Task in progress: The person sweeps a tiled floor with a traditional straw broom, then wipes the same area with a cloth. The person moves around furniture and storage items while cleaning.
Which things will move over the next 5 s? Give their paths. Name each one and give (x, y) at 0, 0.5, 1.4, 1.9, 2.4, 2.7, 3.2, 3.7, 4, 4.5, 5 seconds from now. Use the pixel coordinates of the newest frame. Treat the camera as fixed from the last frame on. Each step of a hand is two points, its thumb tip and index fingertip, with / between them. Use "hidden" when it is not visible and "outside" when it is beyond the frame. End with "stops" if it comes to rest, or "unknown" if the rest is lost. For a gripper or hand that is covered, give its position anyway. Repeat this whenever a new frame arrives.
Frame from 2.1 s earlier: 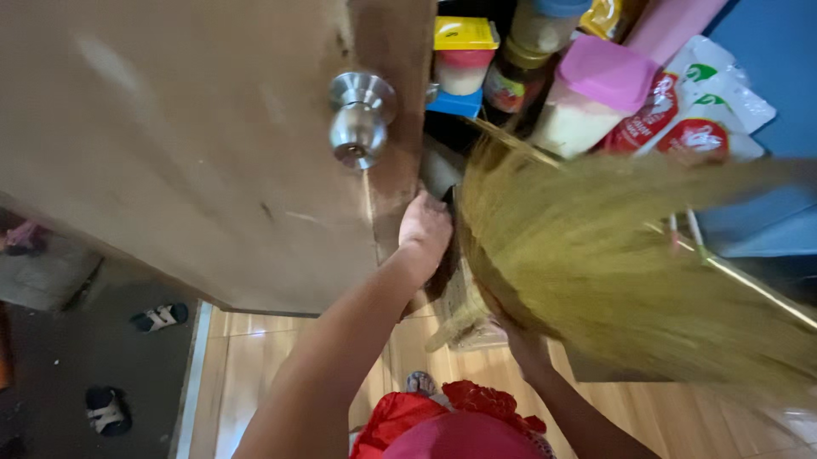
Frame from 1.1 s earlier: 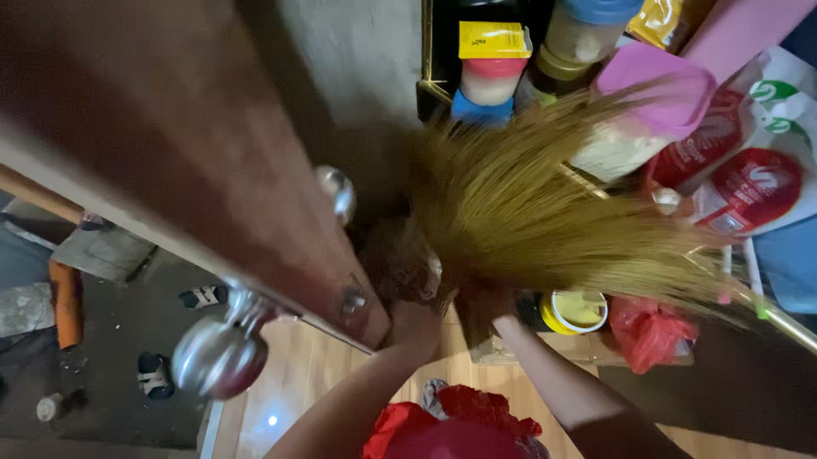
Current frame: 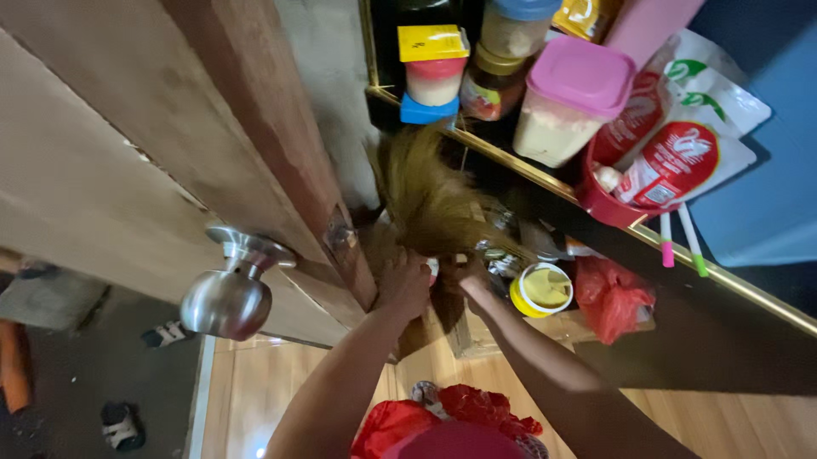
straw broom: (428, 204) (432, 237) (373, 218) (527, 240) (527, 240) (527, 240) (527, 240) (527, 240) hidden hidden hidden
left hand: (426, 299)/(421, 273) (439, 346)/(436, 335) (471, 372)/(467, 361) (440, 331)/(435, 325) (509, 332)/(505, 303) (591, 379)/(604, 324) outside outside outside outside outside
right hand: (450, 252)/(447, 256) (428, 270)/(422, 276) (381, 243)/(373, 254) (430, 274)/(429, 260) (496, 282)/(502, 274) (609, 349)/(616, 331) outside outside outside outside outside

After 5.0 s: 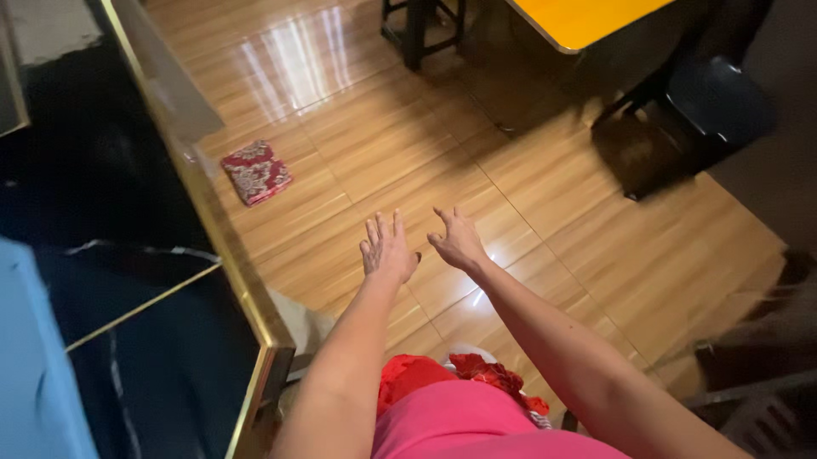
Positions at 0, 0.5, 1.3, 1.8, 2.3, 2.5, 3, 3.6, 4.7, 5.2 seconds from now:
left hand: (417, 257)/(393, 208) (490, 202)/(471, 150) (686, 220)/(735, 184) (724, 259)/(799, 257) (732, 263)/(812, 280) (737, 265)/outside (750, 268)/outside (791, 265)/outside outside outside
right hand: (430, 234)/(439, 206) (497, 201)/(506, 176) (708, 232)/(756, 234) (740, 289)/(786, 314) (744, 293)/(796, 321) (744, 287)/(798, 320) (743, 282)/(809, 315) (795, 282)/outside outside outside

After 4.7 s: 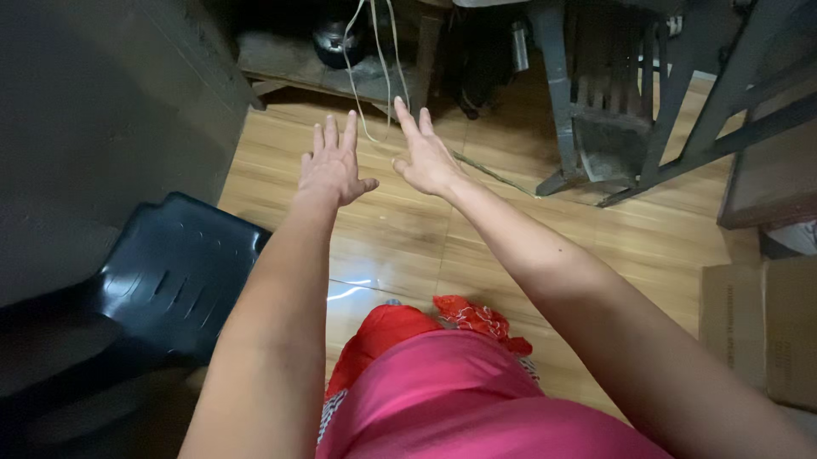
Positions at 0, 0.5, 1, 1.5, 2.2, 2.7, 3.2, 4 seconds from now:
left hand: (375, 188)/(350, 111) (393, 186)/(366, 108) (452, 151)/(429, 56) (523, 179)/(525, 83) (599, 226)/(625, 132) (685, 260)/(732, 175) (771, 321)/outside outside
right hand: (397, 167)/(401, 98) (402, 162)/(412, 91) (463, 143)/(486, 63) (525, 147)/(543, 71) (628, 216)/(646, 161) (707, 257)/(734, 208) (803, 321)/outside outside

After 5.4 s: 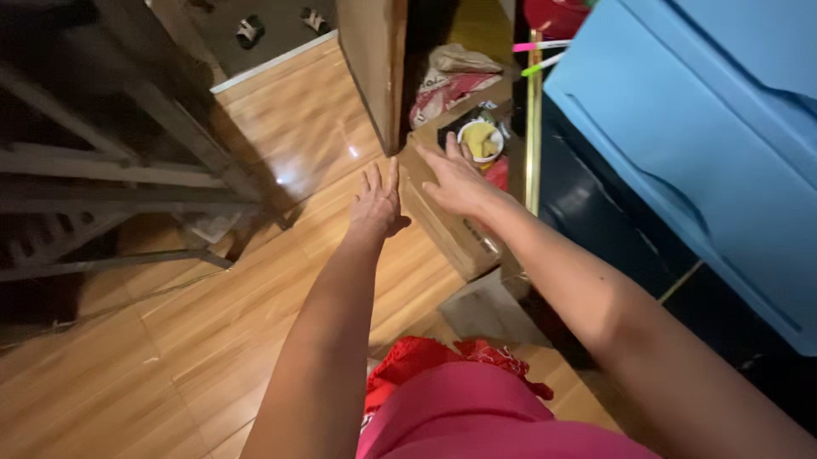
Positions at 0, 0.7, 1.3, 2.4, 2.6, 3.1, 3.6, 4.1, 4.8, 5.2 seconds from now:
left hand: (408, 225)/(391, 158) (362, 202)/(346, 126) (470, 185)/(469, 111) (654, 293)/(656, 224) (646, 308)/(649, 240) (661, 341)/(637, 263) (816, 375)/outside outside (738, 328)/(725, 324) (626, 371)/(661, 411)
right hand: (424, 189)/(418, 141) (355, 168)/(356, 118) (476, 161)/(488, 109) (651, 269)/(688, 225) (656, 289)/(686, 243) (678, 323)/(704, 271) outside outside outside outside

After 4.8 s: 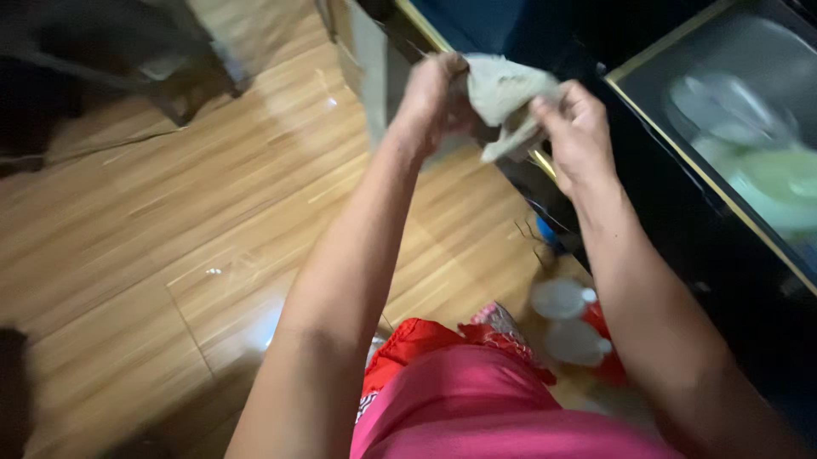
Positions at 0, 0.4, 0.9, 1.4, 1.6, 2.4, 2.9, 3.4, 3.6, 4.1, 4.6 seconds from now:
light grey cloth: (508, 99) (260, 133) (56, 164) outside (21, 149) outside outside outside outside outside outside
left hand: (467, 49)/(476, 64) (363, 69)/(385, 101) (170, 85)/(176, 82) (42, 96)/(60, 83) (59, 89)/(66, 87) outside (32, 134)/(43, 142) outside outside outside outside
right hand: (532, 97)/(535, 98) (328, 121)/(348, 116) (151, 132)/(157, 112) (105, 138)/(116, 137) (125, 131)/(132, 137) (51, 165)/(55, 171) (16, 142)/(6, 107) (2, 161)/(8, 155) outside/(21, 185) outside/(17, 203) outside

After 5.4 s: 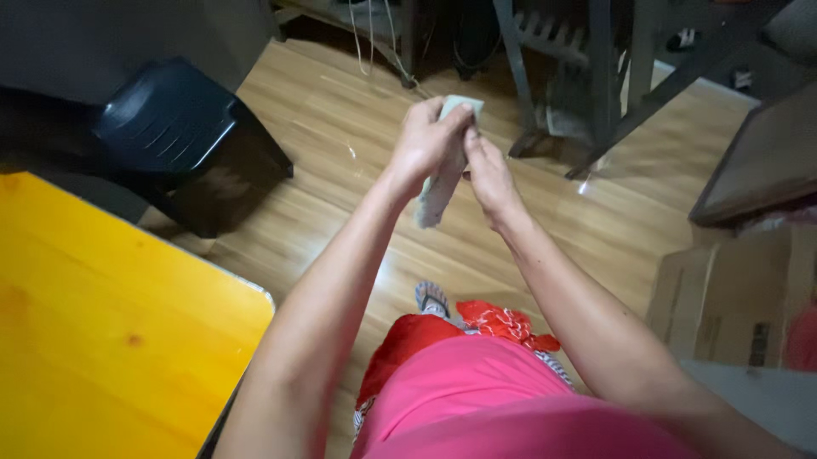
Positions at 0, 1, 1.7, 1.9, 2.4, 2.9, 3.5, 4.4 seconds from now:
light grey cloth: (447, 159) (385, 47) (359, 52) (358, 32) (348, 26) (330, 64) (335, 67) (362, 140)
left hand: (464, 110)/(466, 120) (384, 13)/(393, 35) (364, 22)/(367, 38) (362, 15)/(366, 22) (336, 22)/(331, 20) (325, 63)/(322, 58) (328, 68)/(326, 67) (349, 136)/(346, 117)
right hand: (472, 131)/(449, 143) (406, 87)/(426, 58) (379, 59)/(385, 29) (369, 34)/(375, 11) (357, 35)/(355, 31) (336, 70)/(337, 67) (337, 69)/(341, 61) (367, 140)/(362, 127)

